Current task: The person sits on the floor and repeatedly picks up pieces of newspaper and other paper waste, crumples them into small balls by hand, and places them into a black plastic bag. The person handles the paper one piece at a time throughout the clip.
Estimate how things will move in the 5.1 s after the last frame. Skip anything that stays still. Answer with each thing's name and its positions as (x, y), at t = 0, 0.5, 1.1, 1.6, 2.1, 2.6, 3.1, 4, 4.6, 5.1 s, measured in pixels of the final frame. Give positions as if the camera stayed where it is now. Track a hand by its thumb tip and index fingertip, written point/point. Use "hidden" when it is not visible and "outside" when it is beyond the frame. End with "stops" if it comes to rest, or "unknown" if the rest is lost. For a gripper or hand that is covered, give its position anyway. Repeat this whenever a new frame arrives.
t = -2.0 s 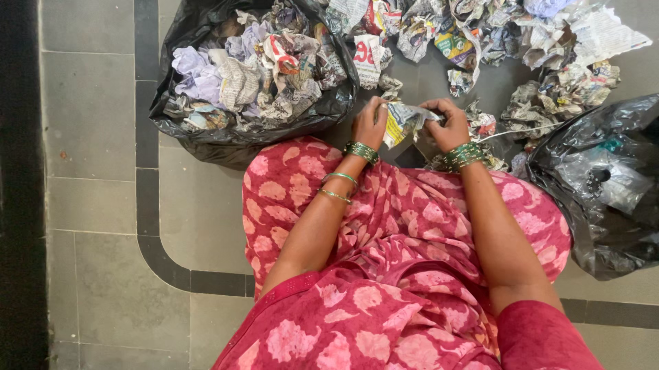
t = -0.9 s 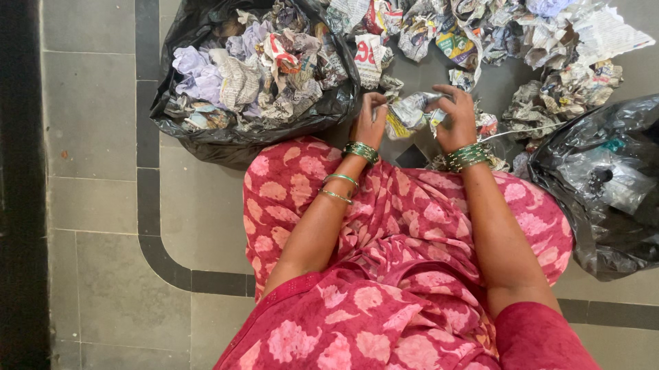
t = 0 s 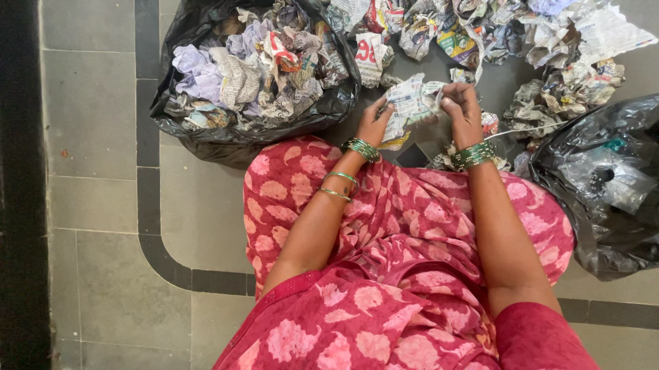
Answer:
newspaper scrap with yellow stripe: (410, 108) (413, 115) (412, 123) (395, 101) (405, 113) (402, 111) (404, 114) (408, 117) (406, 117) (412, 113)
left hand: (392, 106)/(390, 99) (385, 107)/(381, 97) (388, 104)/(389, 99) (399, 109)/(390, 93) (394, 110)/(404, 103) (395, 114)/(399, 97) (408, 120)/(410, 111) (405, 115)/(405, 106) (410, 121)/(403, 98) (401, 116)/(402, 94)
right hand: (445, 100)/(447, 88) (443, 101)/(439, 101) (438, 113)/(430, 96) (415, 133)/(401, 101) (411, 123)/(410, 110) (404, 123)/(410, 100) (416, 119)/(422, 114) (410, 118)/(417, 105) (412, 126)/(409, 107) (406, 118)/(415, 98)

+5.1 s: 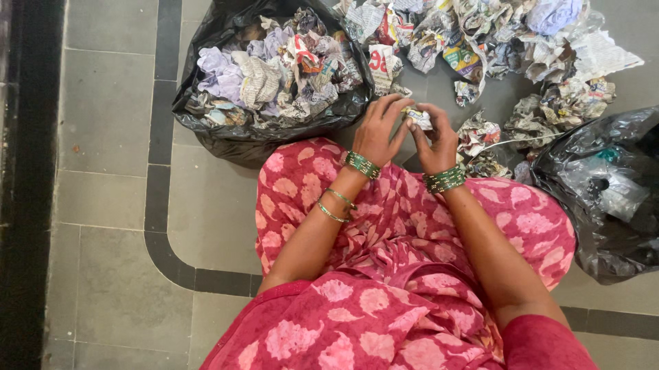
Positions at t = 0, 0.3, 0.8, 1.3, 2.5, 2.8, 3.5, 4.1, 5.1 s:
newspaper scrap with yellow stripe: (418, 119) (386, 71) (281, 69) hidden hidden hidden (279, 77) stops
small newspaper scrap with red numerals: (384, 68) (384, 68) (384, 68) (384, 68) (384, 68) (384, 68) (381, 68) (404, 117) (413, 132)
left hand: (407, 121)/(409, 101) (353, 78)/(349, 40) (294, 93)/(278, 62) (294, 81)/(289, 65) (304, 87)/(285, 56) (295, 98)/(291, 64) (390, 120)/(391, 97) (394, 118)/(400, 108) (407, 139)/(407, 125)
right hand: (411, 124)/(421, 104) (380, 77)/(403, 61) (292, 98)/(287, 77) (308, 116)/(302, 88) (313, 114)/(301, 85) (350, 113)/(335, 98) (387, 96)/(382, 70) (410, 150)/(405, 135) (410, 137)/(417, 130)

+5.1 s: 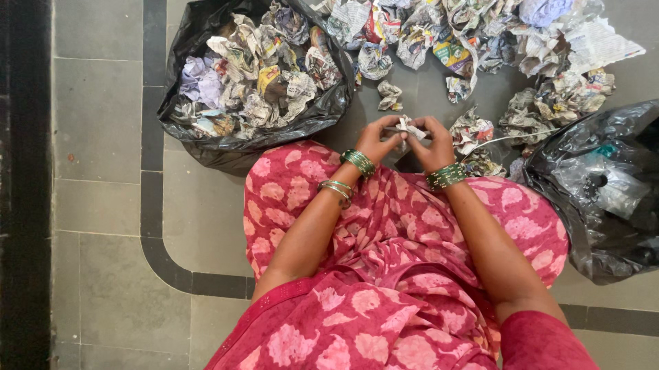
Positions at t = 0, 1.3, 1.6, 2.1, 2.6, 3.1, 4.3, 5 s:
small newspaper scrap with red numerals: (409, 128) (408, 129) (410, 128) (408, 134) (409, 127) (417, 117) (414, 124) (400, 129)
left hand: (404, 136)/(403, 121) (396, 122)/(392, 109) (397, 128)/(393, 119) (397, 122)/(391, 117) (392, 116)/(386, 113) (384, 116)/(377, 106) (399, 127)/(399, 121) (396, 127)/(401, 126)
right hand: (407, 134)/(414, 126) (419, 127)/(430, 104) (422, 125)/(430, 105) (421, 125)/(430, 102) (421, 126)/(436, 100) (433, 119)/(452, 95) (437, 128)/(418, 115) (407, 137)/(400, 115)

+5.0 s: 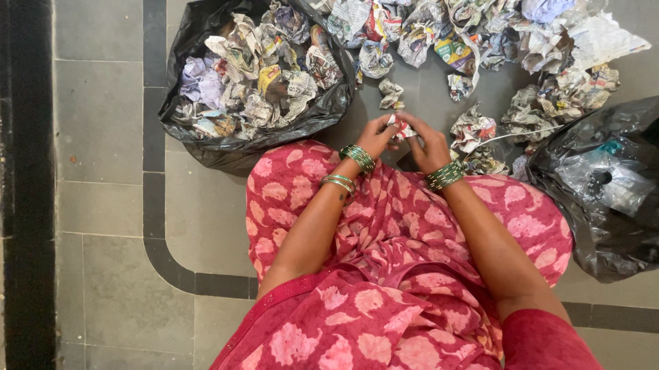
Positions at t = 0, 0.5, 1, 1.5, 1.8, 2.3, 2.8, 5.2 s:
small newspaper scrap with red numerals: (402, 127) (407, 130) (405, 128) (402, 124) (404, 128) (409, 125) (317, 77) hidden
newspaper piece with red masthead: (473, 129) (473, 129) (473, 129) (473, 129) (473, 129) (473, 129) (473, 129) (416, 110)
left hand: (398, 126)/(403, 124) (413, 138)/(410, 124) (401, 127)/(404, 125) (401, 124)/(400, 119) (403, 126)/(405, 129) (363, 117)/(365, 101) (292, 137)/(289, 134) (320, 341)/(345, 347)
right hand: (409, 136)/(401, 113) (411, 133)/(418, 123) (408, 133)/(408, 121) (403, 138)/(404, 117) (409, 134)/(409, 123) (412, 125)/(414, 115) (323, 78)/(318, 69) (411, 130)/(418, 101)

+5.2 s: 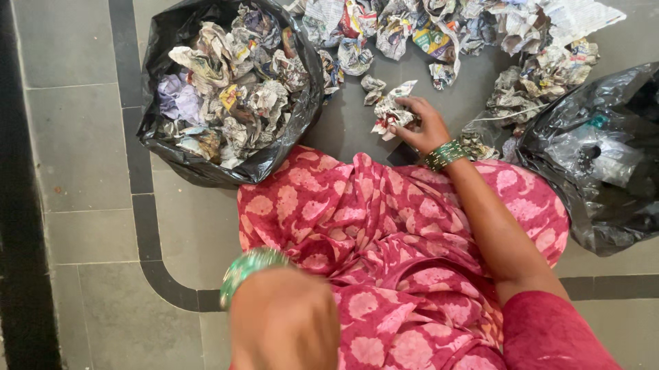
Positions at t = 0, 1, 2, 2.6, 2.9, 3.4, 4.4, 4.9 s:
newspaper piece with red masthead: (393, 111) (398, 131) (388, 122) (384, 111) (391, 123) (405, 107) (399, 113) (393, 106)
left hand: (309, 357)/(336, 359) (388, 126)/(390, 128) (369, 109)/(365, 94) (353, 100)/(342, 84) (363, 106)/(364, 93) (382, 122)/(376, 120) (352, 101)/(352, 103) (343, 97)/(345, 95)
right hand: (394, 129)/(399, 99) (403, 121)/(406, 110) (409, 107)/(408, 109) (417, 103)/(414, 96) (411, 108)/(413, 96) (430, 96)/(440, 90) (442, 88)/(443, 92) (444, 89)/(442, 96)

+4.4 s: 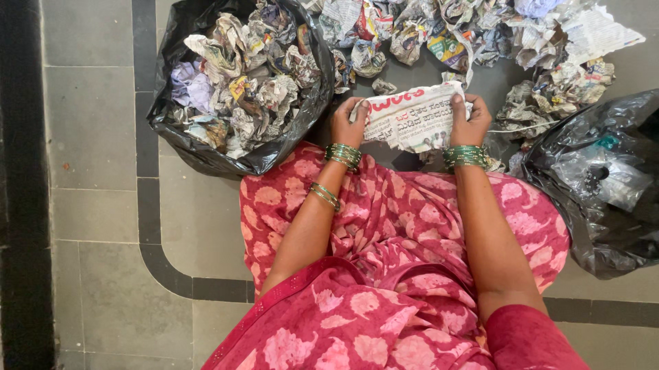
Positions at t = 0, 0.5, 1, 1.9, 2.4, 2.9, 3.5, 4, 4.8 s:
newspaper piece with red masthead: (411, 118) (405, 111) (408, 111) (397, 124) (396, 125) (388, 109) (398, 121) (393, 122) (390, 119)
left hand: (364, 102)/(364, 104) (355, 97)/(357, 96) (354, 95)/(354, 95) (385, 118)/(387, 111) (386, 122)/(384, 113) (377, 125)/(369, 104) (396, 132)/(397, 115) (383, 128)/(390, 115) (385, 122)/(386, 110)
right hand: (455, 96)/(456, 101) (457, 97)/(454, 105) (448, 101)/(451, 96) (403, 121)/(416, 104) (406, 123)/(408, 112) (421, 135)/(421, 93) (395, 129)/(410, 105) (405, 127)/(405, 109) (395, 135)/(398, 114)

